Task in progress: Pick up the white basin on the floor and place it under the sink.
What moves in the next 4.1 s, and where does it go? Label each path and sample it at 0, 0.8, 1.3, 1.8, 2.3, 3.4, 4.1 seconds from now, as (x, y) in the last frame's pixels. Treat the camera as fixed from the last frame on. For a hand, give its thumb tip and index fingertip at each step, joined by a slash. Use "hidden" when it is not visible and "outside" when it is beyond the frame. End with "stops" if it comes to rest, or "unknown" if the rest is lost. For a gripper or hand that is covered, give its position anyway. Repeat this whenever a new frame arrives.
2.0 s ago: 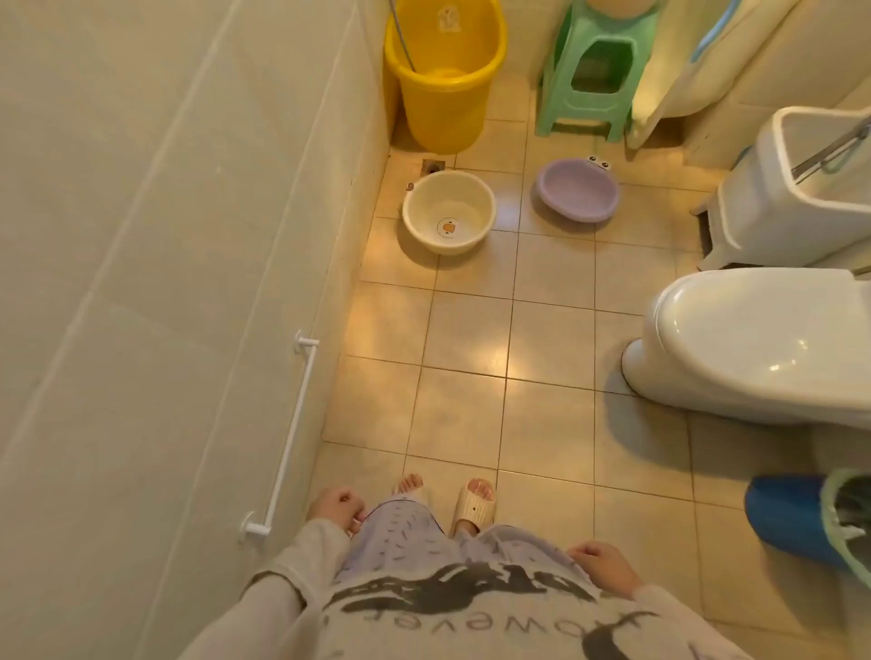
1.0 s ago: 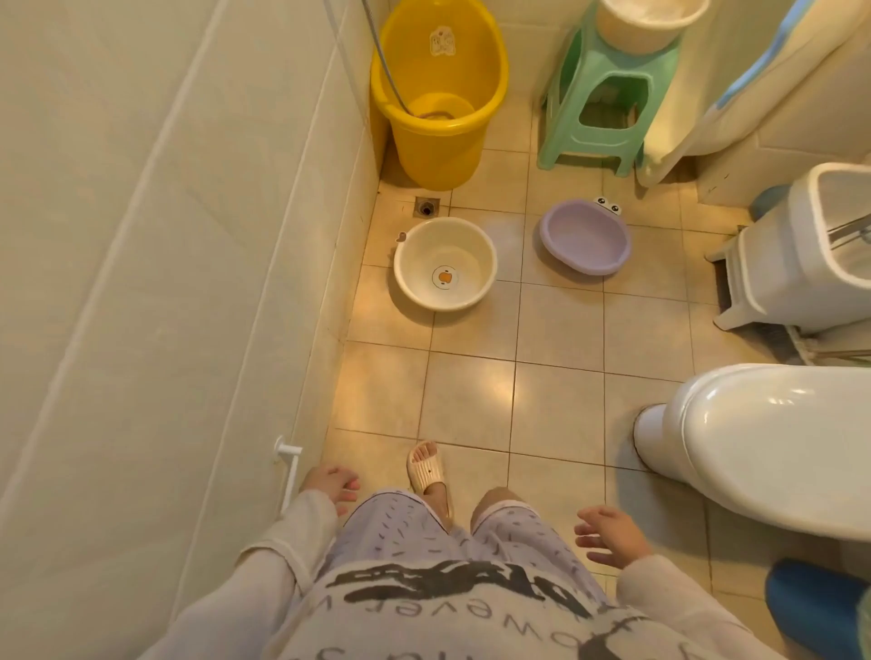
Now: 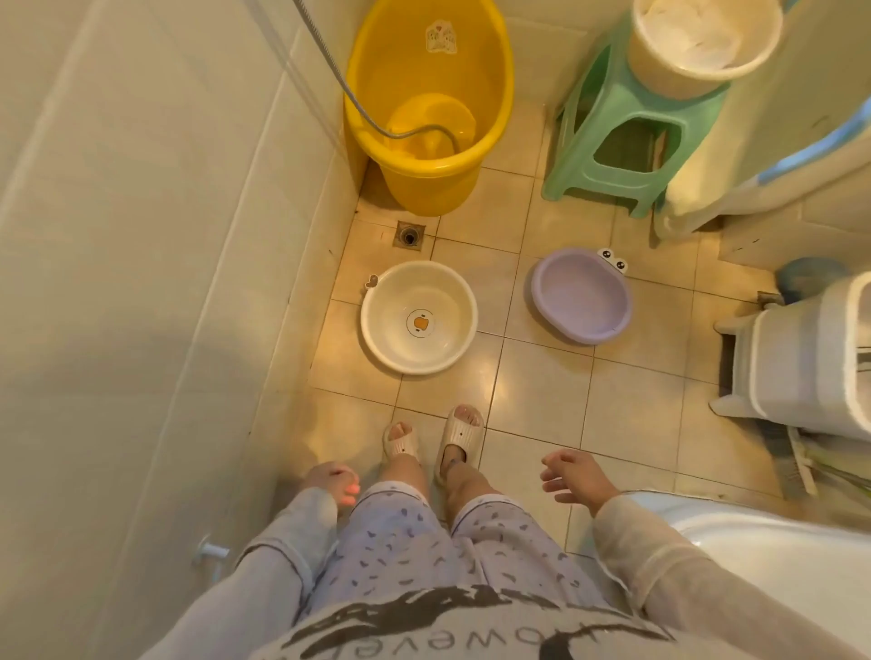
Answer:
white basin with duck print: (419, 317) (419, 317) (422, 313) (422, 327) (453, 317) (525, 490) outside
left hand: (348, 482)/(356, 485) (372, 352)/(373, 355) (382, 343)/(377, 347) (361, 356)/(360, 361) (355, 360)/(354, 357) (463, 385)/(455, 378) outside
right hand: (548, 459)/(541, 464) (480, 360)/(482, 362) (465, 348)/(469, 344) (483, 364)/(484, 358) (543, 380)/(544, 365) (482, 617)/(495, 616) outside

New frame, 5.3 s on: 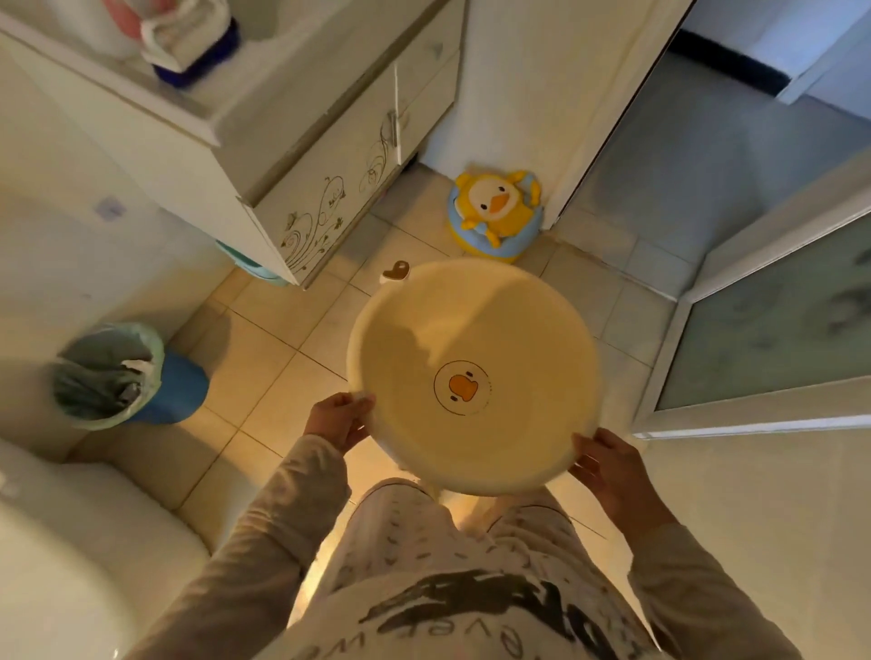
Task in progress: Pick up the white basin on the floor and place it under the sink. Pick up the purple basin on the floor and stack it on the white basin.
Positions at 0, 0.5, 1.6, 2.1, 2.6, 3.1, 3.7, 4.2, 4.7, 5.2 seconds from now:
white basin with duck print: (474, 376) (511, 271) (457, 214) (444, 258) (377, 261) (359, 258) stops
left hand: (375, 401)/(371, 400) (426, 309)/(424, 307) (429, 273)/(425, 282) (434, 300)/(431, 312) (381, 304)/(378, 299) (372, 302)/(368, 308) (483, 348)/(486, 349) (460, 357)/(462, 349) (558, 487)/(553, 482) outside
right hand: (571, 437)/(569, 425) (600, 309)/(593, 303) (520, 189)/(512, 194) (485, 232)/(479, 229) (418, 247)/(413, 243) (405, 242)/(407, 239) unknown

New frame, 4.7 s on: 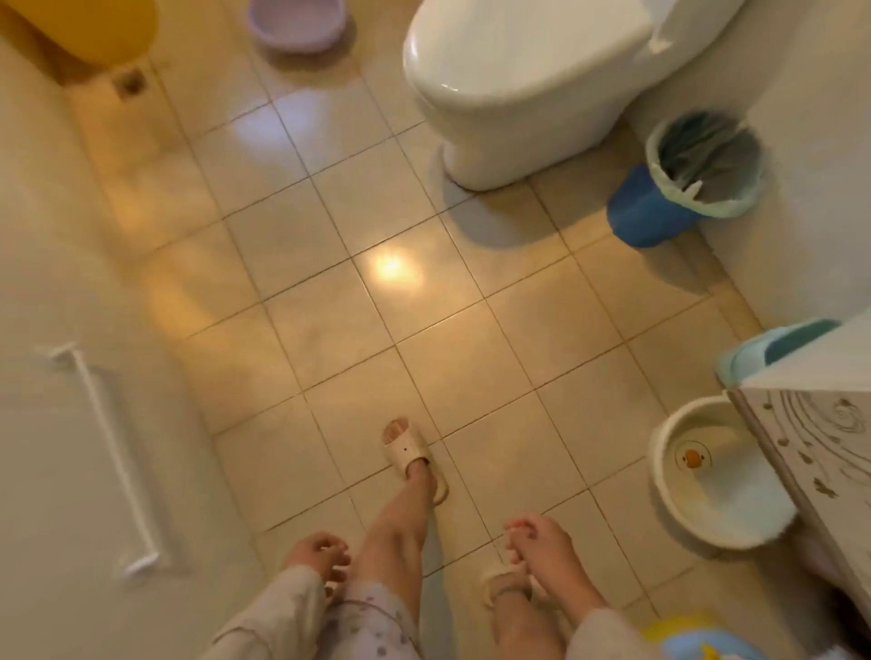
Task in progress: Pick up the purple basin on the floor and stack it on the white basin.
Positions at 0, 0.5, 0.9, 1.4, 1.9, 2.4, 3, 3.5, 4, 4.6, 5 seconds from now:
purple basin with cartoon eyes: (297, 19) (297, 19) (297, 19) (297, 19) (297, 19) (297, 19) (297, 19) (297, 19) (289, 12) outside outside
left hand: (336, 556)/(344, 557) (178, 452)/(185, 449) (159, 400)/(168, 401) (124, 286)/(118, 276) outside outside outside outside/(232, 5) (238, 7)/(241, 18) outside outside
right hand: (512, 534)/(501, 534) (499, 447)/(493, 459) (424, 269)/(425, 287) (293, 65)/(299, 82) (274, 29)/(260, 22) outside outside (329, 14)/(334, 22) (331, 14)/(344, 23) outside outside

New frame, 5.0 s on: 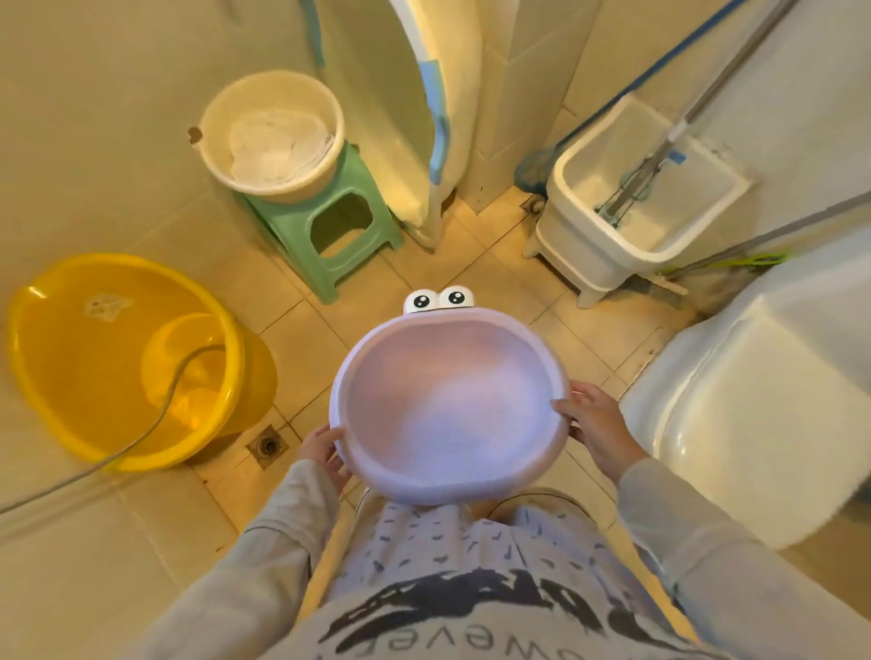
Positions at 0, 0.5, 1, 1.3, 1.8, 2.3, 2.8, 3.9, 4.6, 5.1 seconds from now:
purple basin with cartoon eyes: (449, 406) (502, 488) outside outside outside outside outside outside outside outside
left hand: (346, 429)/(336, 420) (419, 415)/(422, 405) (617, 618)/(625, 608) outside outside outside outside outside outside outside
right hand: (553, 404)/(558, 385) (578, 585)/(594, 568) outside outside outside outside outside outside outside outside

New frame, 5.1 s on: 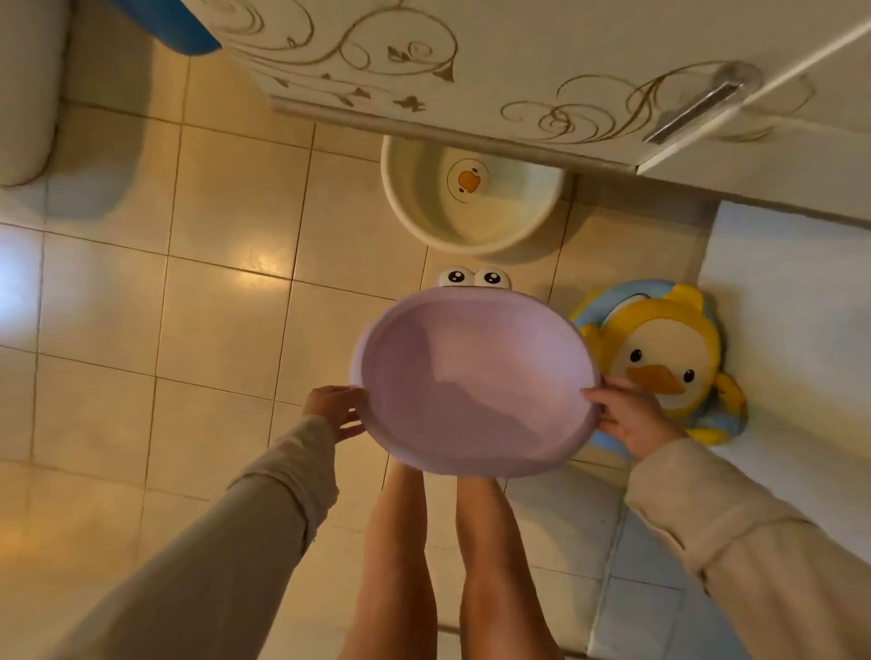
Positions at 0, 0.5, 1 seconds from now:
purple basin with cartoon eyes: (476, 381) (468, 201) (473, 174)
left hand: (371, 401)/(368, 393) (391, 220)/(383, 221) (399, 196)/(390, 188)
right hand: (580, 391)/(580, 372) (551, 213)/(558, 210) (544, 192)/(567, 169)

